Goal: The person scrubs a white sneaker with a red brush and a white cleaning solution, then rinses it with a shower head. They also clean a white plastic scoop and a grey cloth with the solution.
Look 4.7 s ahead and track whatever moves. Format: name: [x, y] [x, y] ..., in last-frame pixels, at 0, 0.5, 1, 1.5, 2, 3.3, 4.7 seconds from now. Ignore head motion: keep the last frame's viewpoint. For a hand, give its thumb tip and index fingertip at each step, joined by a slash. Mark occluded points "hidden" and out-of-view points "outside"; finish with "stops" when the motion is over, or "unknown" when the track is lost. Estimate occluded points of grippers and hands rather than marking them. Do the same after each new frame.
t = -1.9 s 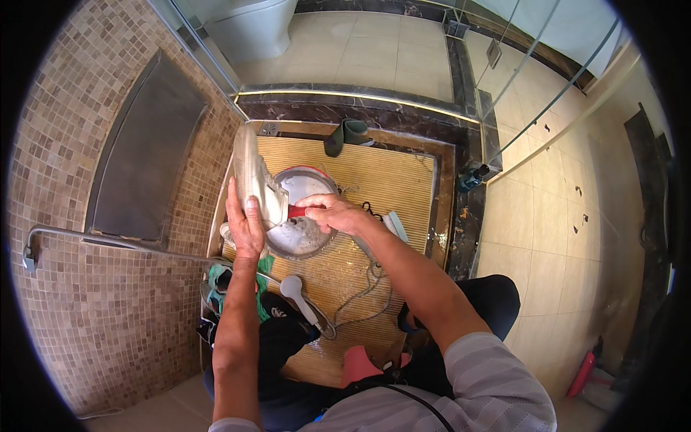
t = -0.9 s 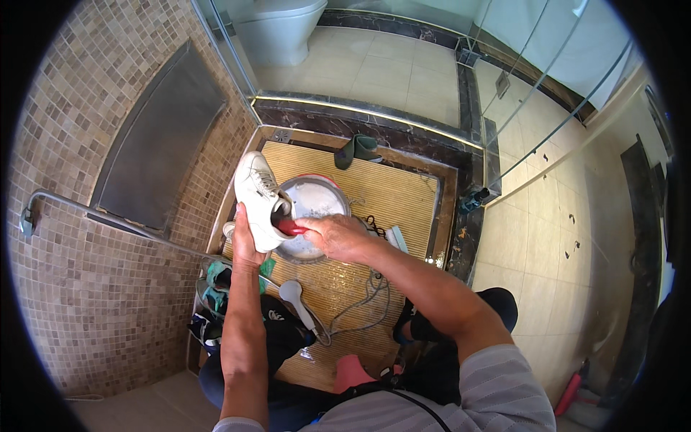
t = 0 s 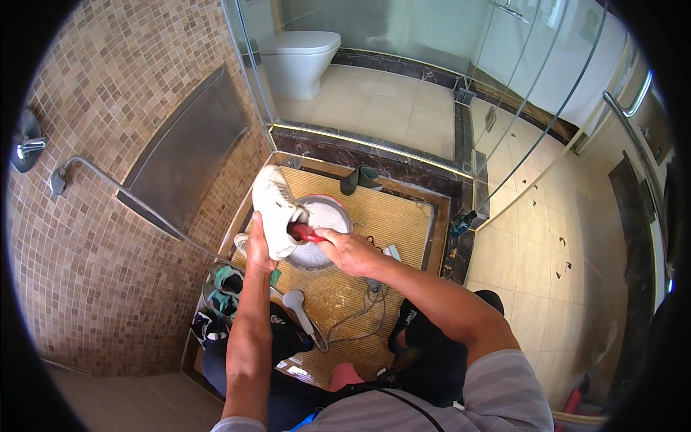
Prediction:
white sneaker: [278, 211] [283, 212] [290, 212] [286, 186] [299, 176] [303, 211] [300, 234]
red scrubbing brush: [306, 232] [312, 245] [318, 245] [329, 238] [350, 237] [364, 292] [344, 329]
left hand: [255, 213]/[276, 205] [264, 224]/[278, 213] [283, 227]/[287, 218] [285, 206]/[265, 183] [299, 206]/[276, 176] [285, 219]/[314, 202] [279, 249]/[303, 228]
right hand: [322, 246]/[317, 232] [315, 236]/[310, 250] [321, 232]/[318, 251] [351, 251]/[346, 239] [370, 247]/[367, 236] [367, 295]/[368, 290] [317, 261]/[324, 234]

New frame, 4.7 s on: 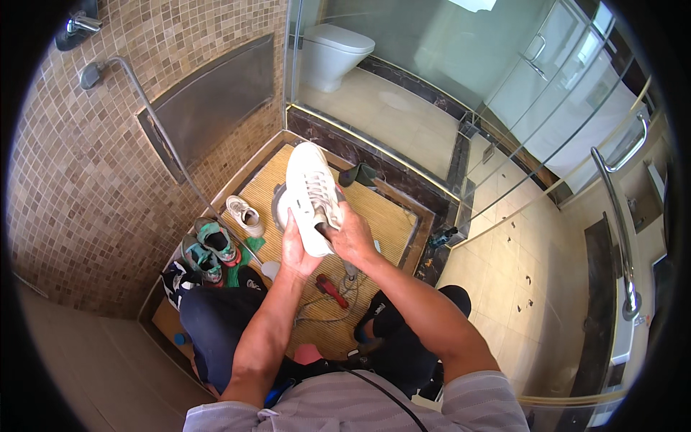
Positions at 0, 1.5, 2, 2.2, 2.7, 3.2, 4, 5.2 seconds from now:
white sneaker: [313, 198] [304, 205] [301, 200] [305, 211] [326, 214] [322, 227] [337, 249] [333, 263]
left hand: [291, 206]/[317, 193] [287, 220]/[309, 204] [283, 220]/[303, 204] [291, 223]/[308, 213] [339, 254]/[336, 241] [323, 257]/[322, 249] [333, 271]/[335, 271] [326, 274]/[320, 269]
right hand: [322, 226]/[333, 204] [311, 232]/[337, 197] [312, 234]/[327, 214] [320, 226]/[328, 216] [344, 236]/[344, 223] [343, 253]/[343, 244] [344, 263]/[354, 266] [338, 268]/[349, 262]

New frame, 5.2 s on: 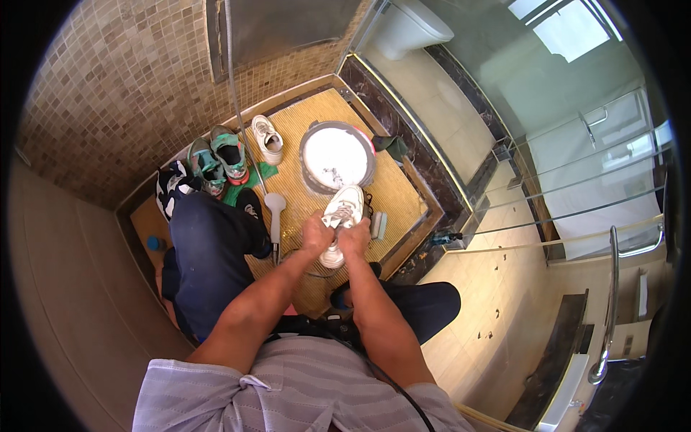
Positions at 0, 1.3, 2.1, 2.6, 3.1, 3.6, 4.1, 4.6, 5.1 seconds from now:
white sneaker: [341, 218] [331, 224] [334, 214] [327, 215] [332, 210] [341, 212] [339, 212] [329, 247] [313, 257]
left hand: [330, 226]/[326, 219] [323, 232]/[321, 224] [334, 240]/[328, 227] [317, 237]/[314, 234] [316, 240]/[311, 232] [319, 246]/[320, 246] [308, 228]/[302, 216] [326, 212]/[321, 205] [310, 218]/[308, 211]
right hand: [344, 225]/[357, 223] [337, 237]/[341, 227] [337, 233]/[345, 234] [331, 246]/[336, 234] [328, 242]/[337, 234] [329, 244]/[338, 239] [324, 256]/[331, 245] [337, 215]/[339, 206] [320, 223]/[332, 218]

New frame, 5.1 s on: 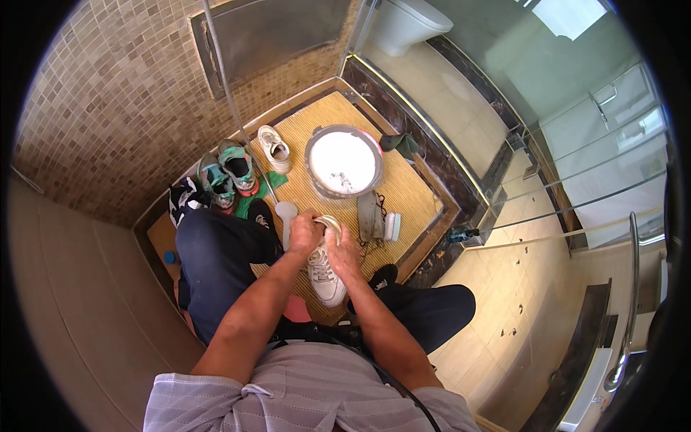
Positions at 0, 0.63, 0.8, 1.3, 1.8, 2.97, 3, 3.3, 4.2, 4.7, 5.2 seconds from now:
white sneaker: [325, 262] [335, 270] [339, 271] [335, 265] [338, 254] [333, 256] [333, 254] [350, 238] [333, 240] [336, 227] [340, 227]
left hand: [320, 224]/[318, 217] [330, 232]/[333, 226] [327, 232]/[330, 227] [319, 222]/[324, 217] [323, 228]/[320, 219] [331, 243]/[326, 243] [332, 242]/[328, 241] [338, 233]/[340, 233] [337, 229]/[336, 225] [343, 234]/[342, 225] [343, 229]/[345, 222]
right hand: [329, 228]/[343, 223] [339, 240]/[350, 226] [342, 236]/[348, 222] [337, 234]/[345, 218] [349, 245]/[344, 242] [349, 246]/[342, 247] [350, 244]/[341, 245] [355, 237]/[361, 231] [343, 251]/[338, 252] [338, 244]/[341, 242] [309, 274]/[310, 268]

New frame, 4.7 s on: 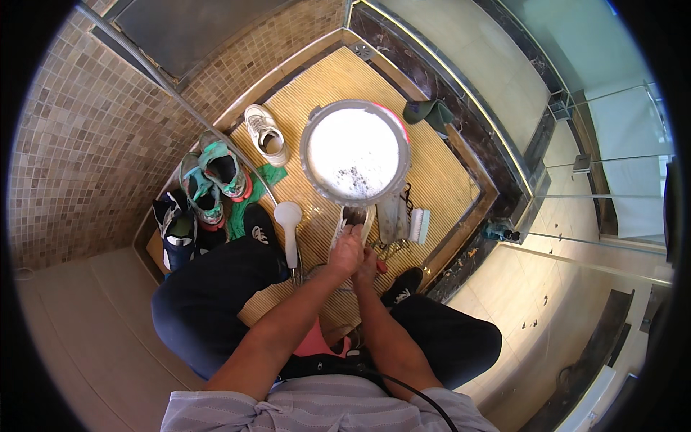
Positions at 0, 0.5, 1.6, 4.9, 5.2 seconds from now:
white sneaker: [351, 230] [355, 232] [348, 234] [332, 242] [332, 242]
white handheld shower head: [288, 222] [288, 222] [312, 281] [343, 222] [349, 219]
left hand: [359, 240]/[358, 226] [358, 237]/[361, 225] [344, 231]/[337, 219] unknown
right hand: [354, 249]/[358, 241] [322, 280]/[323, 271] [317, 307]/[322, 295] [331, 245]/[345, 244] [338, 240]/[349, 242]

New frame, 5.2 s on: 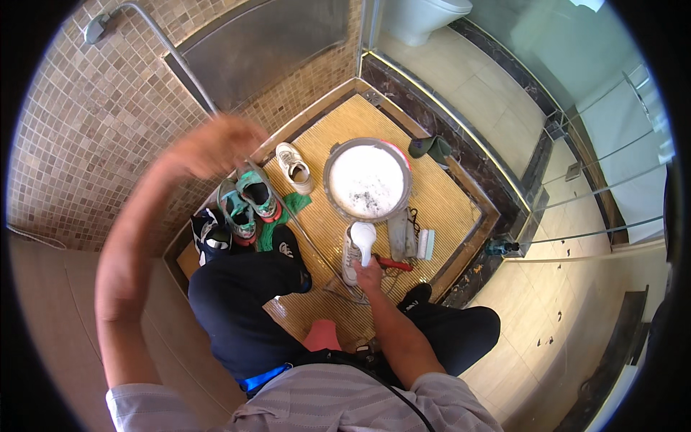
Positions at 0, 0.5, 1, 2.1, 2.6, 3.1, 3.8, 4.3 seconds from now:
white sneaker: [352, 259] [353, 258] [353, 259] [356, 257] [356, 255] [361, 256] [343, 245] [355, 246]
white handheld shower head: [364, 239] [374, 245] [378, 246] [386, 243] [386, 241] [407, 243] [412, 254] [413, 247]
left hand: [257, 142]/[262, 134] [350, 258]/[358, 242] [361, 259]/[355, 246] [361, 260]/[362, 261] [363, 260]/[362, 257] [358, 237]/[362, 237] [337, 234]/[346, 232] [345, 231]/[353, 232]
right hand: [354, 260]/[364, 263] [358, 263]/[365, 264] [361, 263]/[365, 266] [377, 268]/[386, 270] [374, 266]/[384, 267] [390, 261]/[392, 265] stops

